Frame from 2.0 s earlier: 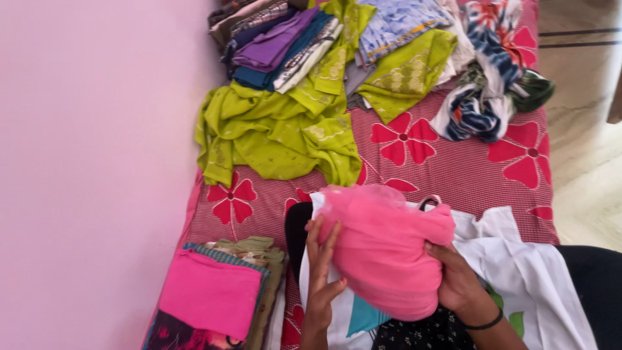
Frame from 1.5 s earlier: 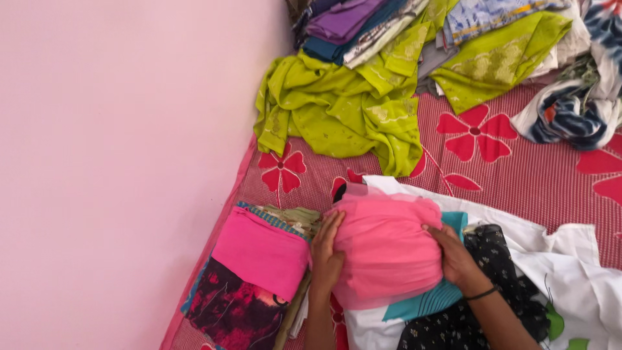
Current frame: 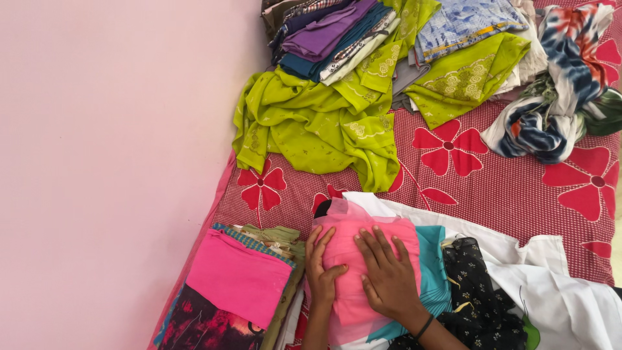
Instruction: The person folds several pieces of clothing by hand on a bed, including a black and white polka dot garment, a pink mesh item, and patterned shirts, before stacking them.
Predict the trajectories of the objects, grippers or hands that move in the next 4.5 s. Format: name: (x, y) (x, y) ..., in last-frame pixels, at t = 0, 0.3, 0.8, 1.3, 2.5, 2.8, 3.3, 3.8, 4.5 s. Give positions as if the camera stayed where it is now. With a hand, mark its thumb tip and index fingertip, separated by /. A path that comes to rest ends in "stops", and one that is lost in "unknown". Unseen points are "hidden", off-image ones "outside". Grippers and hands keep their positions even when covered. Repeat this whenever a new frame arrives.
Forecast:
left hand: (348, 267)/(333, 230) (349, 267)/(335, 230) (351, 268)/(336, 230) (350, 268)/(336, 231) (351, 269)/(337, 231) (351, 270)/(336, 232) (349, 270)/(335, 233) (346, 270)/(334, 233) (358, 263)/(347, 229)
right hand: (361, 276)/(359, 235) (383, 273)/(388, 233) (390, 272)/(398, 234) (391, 271)/(398, 233) (392, 272)/(398, 236) (393, 273)/(397, 237) (393, 273)/(397, 237) (369, 279)/(366, 238) (358, 278)/(353, 239)

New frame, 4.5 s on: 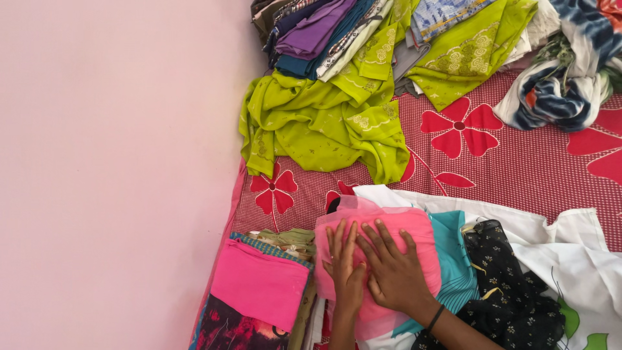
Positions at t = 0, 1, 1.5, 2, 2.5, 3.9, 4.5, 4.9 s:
pink mesh garment: (374, 264) (384, 258) (381, 260) (379, 260) (385, 257) (381, 258) (381, 248) (380, 251)
left hand: (368, 257)/(354, 223) (363, 256)/(353, 219) (360, 259)/(351, 224) (364, 257)/(355, 221) (361, 256)/(354, 219) (357, 255)/(351, 224) stops
right hand: (370, 272)/(360, 234) (453, 236)/(452, 204) (367, 264)/(357, 223) (386, 262)/(384, 220) (455, 241)/(454, 220) (364, 263)/(355, 226) stops

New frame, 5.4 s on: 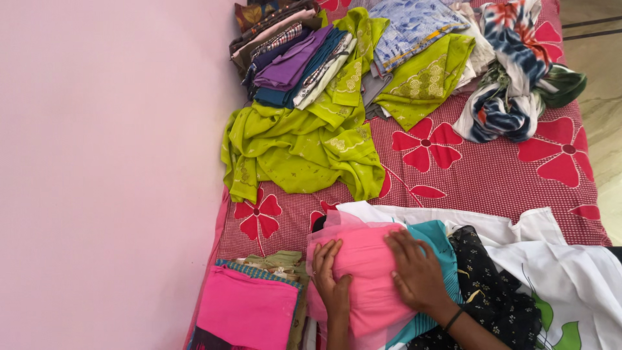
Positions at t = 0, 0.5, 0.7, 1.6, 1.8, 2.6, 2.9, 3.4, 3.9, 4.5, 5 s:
pink mesh garment: (364, 277) (373, 280) (372, 283) (368, 284) (374, 283) (376, 285) (390, 295) (397, 270) (399, 272) (407, 280) (311, 328)
left hand: (348, 277)/(340, 241) (353, 280)/(343, 243) (348, 271)/(339, 246) (352, 276)/(342, 252) (352, 276)/(341, 252) (361, 282)/(349, 235) (366, 307)/(378, 258) (386, 279)/(381, 261) (387, 290)/(376, 265) (396, 306)/(394, 286) outside/(299, 333)
right hand: (390, 270)/(389, 234) (408, 254)/(400, 228) (353, 283)/(349, 240) (400, 275)/(392, 241) (431, 262)/(426, 240) (408, 280)/(405, 252) (416, 291)/(407, 264) (484, 233)/(486, 218) (441, 295)/(432, 257) (440, 288)/(435, 262) (377, 300)/(358, 244)

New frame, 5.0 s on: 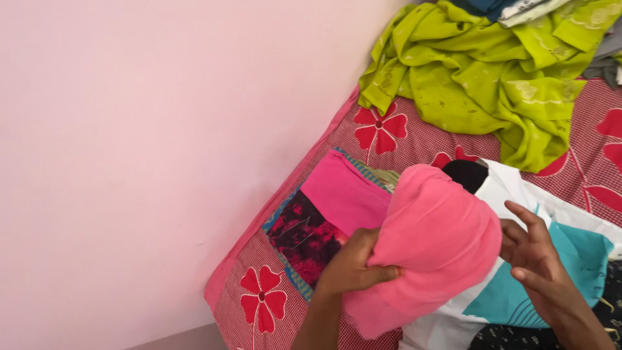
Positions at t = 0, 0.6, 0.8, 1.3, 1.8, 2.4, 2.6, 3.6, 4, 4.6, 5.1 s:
pink mesh garment: (428, 248) (341, 231) (350, 231) (345, 228) (348, 223) (337, 203) stops
left hand: (402, 275)/(407, 244) (302, 225)/(297, 190) (273, 240)/(266, 203) (323, 254)/(294, 231) (326, 251)/(300, 228) (281, 230)/(268, 208) (425, 227)/(434, 201) (512, 245)/(540, 213) (543, 296)/(582, 298) (514, 216)/(545, 216) (424, 216)/(450, 210)
right hand: (505, 266)/(506, 205) (386, 202)/(380, 180) (397, 195)/(393, 169) (345, 223)/(328, 192) (380, 199)/(370, 170) outside outside outside outside outside outside

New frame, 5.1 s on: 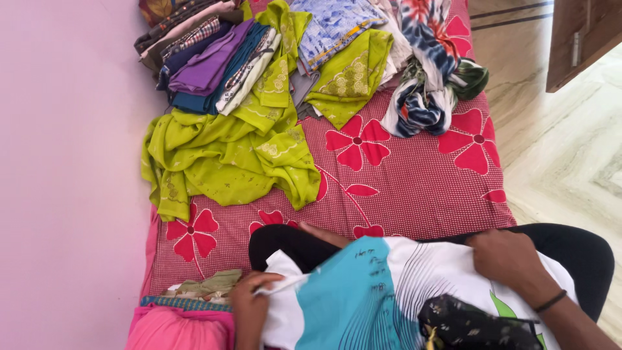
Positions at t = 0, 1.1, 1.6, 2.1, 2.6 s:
left hand: (261, 299)/(275, 279) (254, 321)/(254, 275) (265, 315)/(268, 269) (264, 311)/(263, 271) (267, 304)/(262, 264)
right hand: (484, 245)/(473, 231) (470, 289)/(473, 277) (524, 308)/(518, 292) (517, 306)/(506, 286) (509, 308)/(503, 278)

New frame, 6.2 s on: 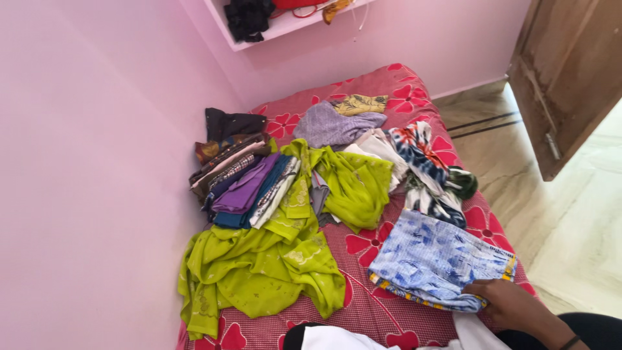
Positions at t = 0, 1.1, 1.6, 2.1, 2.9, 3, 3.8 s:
blue patterned folded cloth: (442, 261) outside outside outside outside outside outside
left hand: outside/(438, 330) outside/(576, 318) outside/(537, 332) (504, 346)/(498, 303) (482, 344)/(497, 308) (481, 344)/(497, 308) (476, 346)/(494, 314)
right hand: (488, 310)/(461, 292) outside outside outside outside outside outside

